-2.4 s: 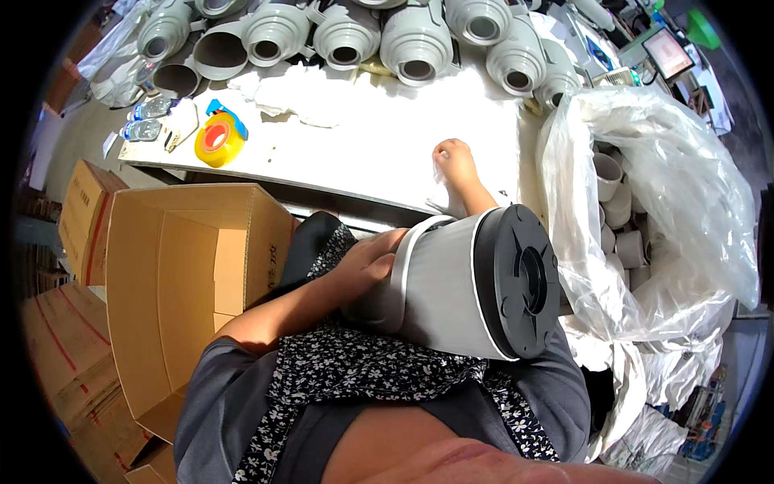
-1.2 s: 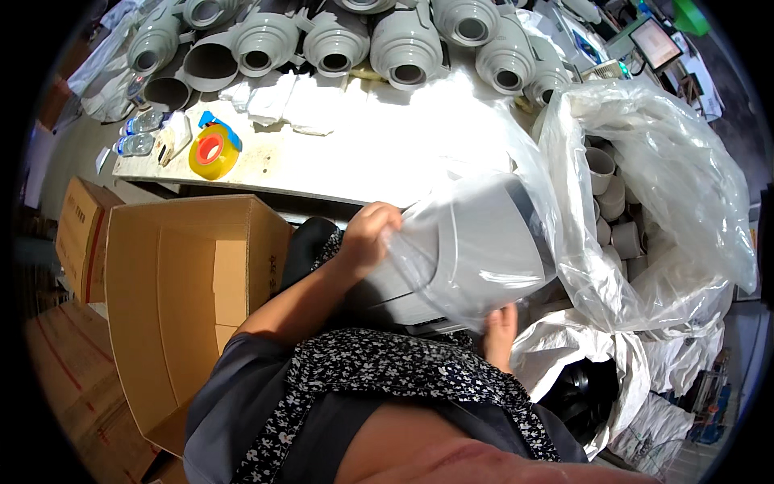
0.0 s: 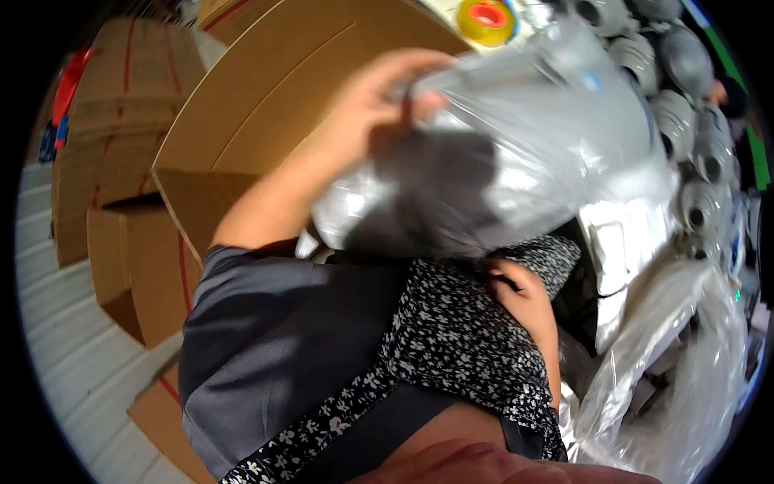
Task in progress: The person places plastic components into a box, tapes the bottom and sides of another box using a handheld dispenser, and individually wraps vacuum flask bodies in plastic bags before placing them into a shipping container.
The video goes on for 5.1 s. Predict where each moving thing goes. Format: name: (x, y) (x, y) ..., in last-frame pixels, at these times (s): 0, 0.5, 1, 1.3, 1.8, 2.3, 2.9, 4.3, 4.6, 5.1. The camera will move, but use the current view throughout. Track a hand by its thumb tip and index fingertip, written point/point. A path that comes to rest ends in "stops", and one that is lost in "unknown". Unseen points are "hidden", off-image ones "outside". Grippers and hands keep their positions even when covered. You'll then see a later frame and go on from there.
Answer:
grey vacuum flask with black base: (502, 157) (315, 221) (284, 202) (269, 203) hidden hidden hidden hidden hidden hidden
clear plastic bag: (514, 145) (328, 200) (297, 193) (283, 193) hidden hidden hidden hidden hidden hidden
grey vacuum flask body: (686, 60) (686, 60) (686, 60) hidden (696, 142) (554, 97) (573, 242) (637, 363) (613, 347) (582, 311)
grey plastic cup cap: hidden hidden hidden hidden (709, 348) (690, 358) hidden hidden hidden hidden
black round flask base: hidden hidden hidden hidden hidden hidden hidden (629, 361) (630, 367) (623, 334)
left hand: (444, 102)/(452, 69) (320, 193)/(320, 190) (324, 199)/(329, 190) (387, 138)/(392, 126) (606, 105)/(618, 123) (541, 111)/(544, 123) (553, 222)/(553, 204) (546, 313)/(563, 290) (549, 306)/(563, 280) (542, 271)/(554, 251)
right hand: (494, 287)/(490, 267) (499, 266)/(500, 252) (683, 185)/(686, 180) (714, 75)/(710, 103) (641, 280)/(624, 243) (675, 353)/(677, 353) (557, 428)/(559, 427) (624, 377)/(640, 362) (652, 357)/(658, 331) (667, 320)/(663, 296)

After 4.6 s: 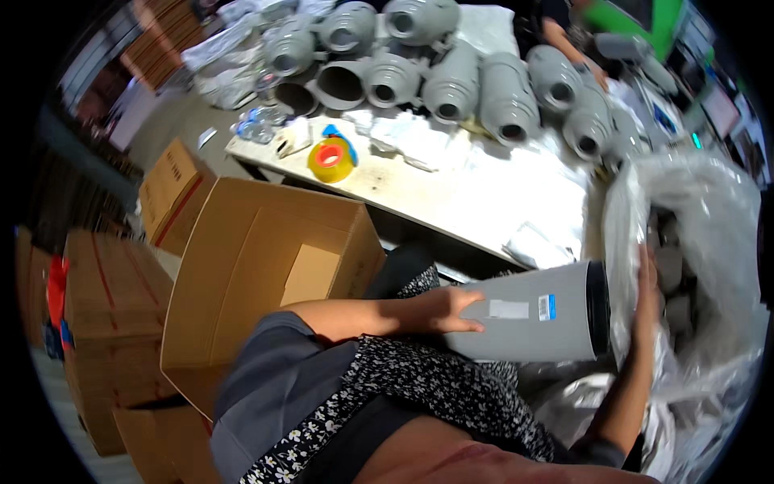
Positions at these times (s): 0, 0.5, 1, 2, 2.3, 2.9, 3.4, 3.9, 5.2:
grey vacuum flask body: (520, 315) (515, 309) (520, 311) (511, 300) (515, 286) (505, 285) (498, 302) (505, 298) (515, 292)
black round flask base: (597, 309) (572, 291) (578, 294) (573, 272) (560, 236) (555, 240) (584, 305) (570, 305) (576, 294)
left hand: (473, 328)/(478, 303) (457, 310)/(460, 289) (462, 307)/(465, 288) (463, 294)/(462, 277) (464, 351)/(472, 334) (447, 333)/(452, 323) (429, 239)/(427, 228) (476, 265)/(492, 259) (516, 196)/(534, 179)
right hand: (609, 281)/(602, 258) (600, 244)/(589, 231) (637, 241)/(604, 223) (609, 244)/(596, 239) (574, 255)/(575, 250) (574, 277)/(570, 253) (615, 325)/(595, 329) (512, 217)/(514, 211) (612, 283)/(606, 290)

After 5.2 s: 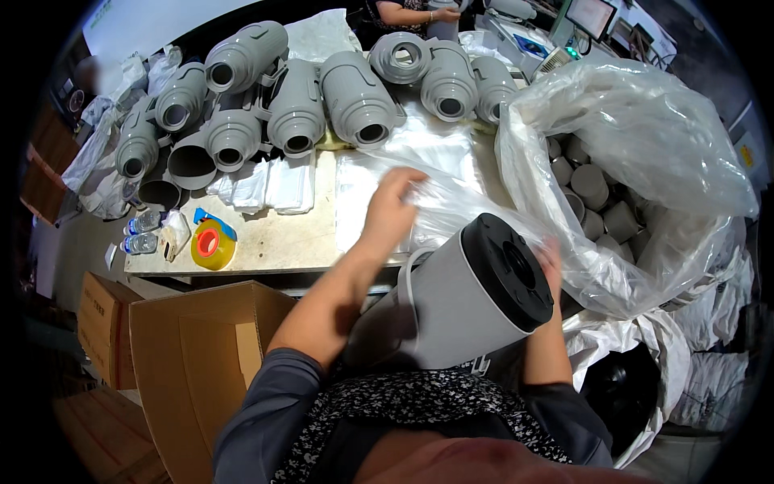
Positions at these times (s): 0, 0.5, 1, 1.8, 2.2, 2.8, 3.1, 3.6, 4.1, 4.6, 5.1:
grey vacuum flask body: (441, 302) (420, 272) (289, 306) hidden hidden hidden hidden hidden hidden hidden hidden
grey vacuum flask body: (358, 99) (358, 99) (358, 99) (358, 99) (357, 131) (353, 274) (333, 282) (358, 237) (406, 278) (474, 326) (454, 322)
grey plastic cup cap: (567, 207) (567, 207) (567, 207) (567, 207) (567, 207) (567, 207) (560, 206) (403, 354) hidden hidden hidden
black round flask base: (508, 271) (466, 175) (309, 184) hidden hidden hidden hidden hidden hidden hidden hidden
black round flask base: hidden hidden hidden hidden hidden hidden hidden hidden (571, 386) (534, 293) (518, 282)
clear plastic bag: (466, 200) (424, 263) (287, 300) hidden hidden hidden hidden hidden hidden hidden hidden
left hand: (400, 205)/(413, 178) (336, 327)/(340, 307) (224, 346)/(210, 326) (309, 384)/(308, 384) (231, 327)/(231, 316) (312, 312)/(322, 308) (302, 330)/(306, 319) (289, 279)/(290, 265) (340, 298)/(336, 276) (397, 360)/(403, 325) (411, 364)/(403, 335)
right hand: (542, 243)/(538, 253) (435, 372)/(436, 367) (380, 375)/(356, 360) (400, 225)/(404, 212) (392, 165)/(390, 166) (582, 204)/(583, 188) (573, 209)/(572, 198) (435, 348)/(429, 336) (566, 387)/(577, 392) (533, 338)/(546, 295) (527, 310)/(523, 276)

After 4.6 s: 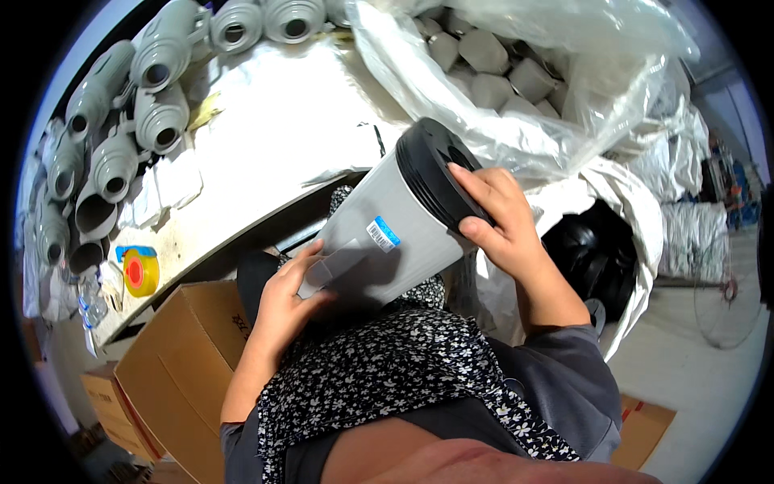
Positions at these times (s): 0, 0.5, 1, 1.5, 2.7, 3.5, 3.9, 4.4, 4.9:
grey vacuum flask body: (381, 236) (358, 240) (381, 238) (347, 227) (335, 242) (342, 240) (342, 240) (342, 240) (293, 208)
black round flask base: (445, 175) (418, 168) (434, 165) (361, 133) (387, 178) (391, 185) (391, 185) (391, 185) (269, 121)
clear plastic bag: hidden hidden hidden hidden (316, 161) (296, 156) (299, 131) (349, 174) (279, 163)
left hand: (330, 301)/(320, 261) (345, 300)/(327, 272) (340, 286)/(324, 256) (350, 296)/(337, 272) (257, 259)/(260, 220) (268, 180)/(248, 165) (273, 137)/(241, 122) (264, 206)/(271, 190) (251, 263)/(252, 256)
right hand: (459, 228)/(457, 172) (438, 197)/(422, 160) (407, 86)/(369, 88) (385, 153)/(372, 127) (321, 101)/(321, 121) (310, 99)/(304, 116) (332, 95)/(326, 111) (427, 248)/(424, 247) (356, 177)/(355, 180)

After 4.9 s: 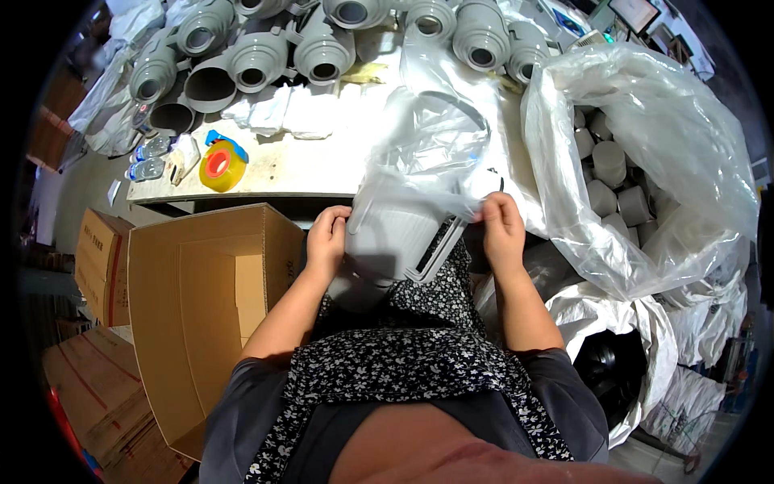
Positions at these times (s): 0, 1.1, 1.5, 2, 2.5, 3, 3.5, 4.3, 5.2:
grey vacuum flask body: (414, 200) (385, 193) (299, 253) (248, 292) hidden hidden hidden hidden hidden
grey vacuum flask body: (480, 35) (480, 35) (480, 35) (480, 35) (480, 35) (492, 65) (362, 172) (372, 146) (467, 250)
grey plastic cup cap: hidden hidden hidden hidden hidden hidden (599, 196) (408, 281) hidden
black round flask base: (445, 121) (391, 104) hidden hidden hidden hidden hidden hidden hidden
clear plastic bag: (423, 157) (384, 181) (300, 246) (246, 287) hidden hidden hidden hidden hidden
left hand: (342, 221)/(347, 216) (427, 273)/(430, 235) (254, 233)/(244, 211) (212, 285)/(216, 283) (312, 295)/(311, 295) (233, 216)/(236, 207) (297, 198)/(314, 199) (293, 180)/(307, 174) (386, 262)/(387, 233)
right hand: (481, 206)/(477, 208) (373, 341)/(362, 336) (398, 307)/(388, 303) (400, 290)/(395, 284) (458, 161)/(462, 158) (519, 124)/(509, 126) (594, 197)/(601, 192) (433, 277)/(414, 276) (622, 345)/(646, 341)

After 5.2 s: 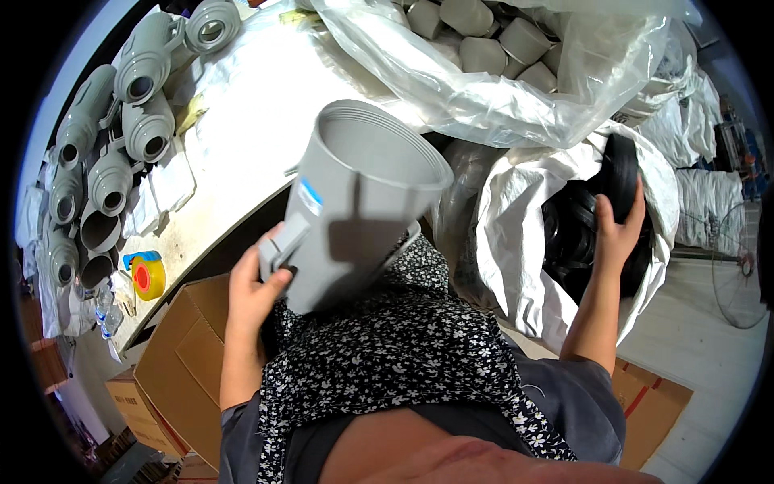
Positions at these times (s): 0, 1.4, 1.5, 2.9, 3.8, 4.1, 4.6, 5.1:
grey vacuum flask body: (353, 206) (305, 230) (292, 219) (309, 250) (285, 221) (293, 191) (252, 214) (261, 223)
black round flask base: (618, 177) (318, 121) (297, 113) (393, 180) (365, 120) (320, 86) (215, 122) (207, 129)
clear plastic bag: hidden hidden hidden (301, 135) (328, 111) (303, 160) (254, 205) (263, 213)
left hand: (287, 270)/(277, 241) (286, 295)/(285, 272) (327, 304)/(314, 270) (248, 246)/(292, 206) (220, 151)/(237, 150) (253, 212)/(262, 217) (292, 260)/(254, 243) (304, 257)/(270, 237)
right hand: (602, 199)/(629, 181) (367, 143)/(339, 111) (332, 125)/(319, 101) (270, 93)/(277, 108) (432, 135)/(425, 142) (405, 206)/(404, 200) (351, 312)/(348, 312) (239, 158)/(207, 111)

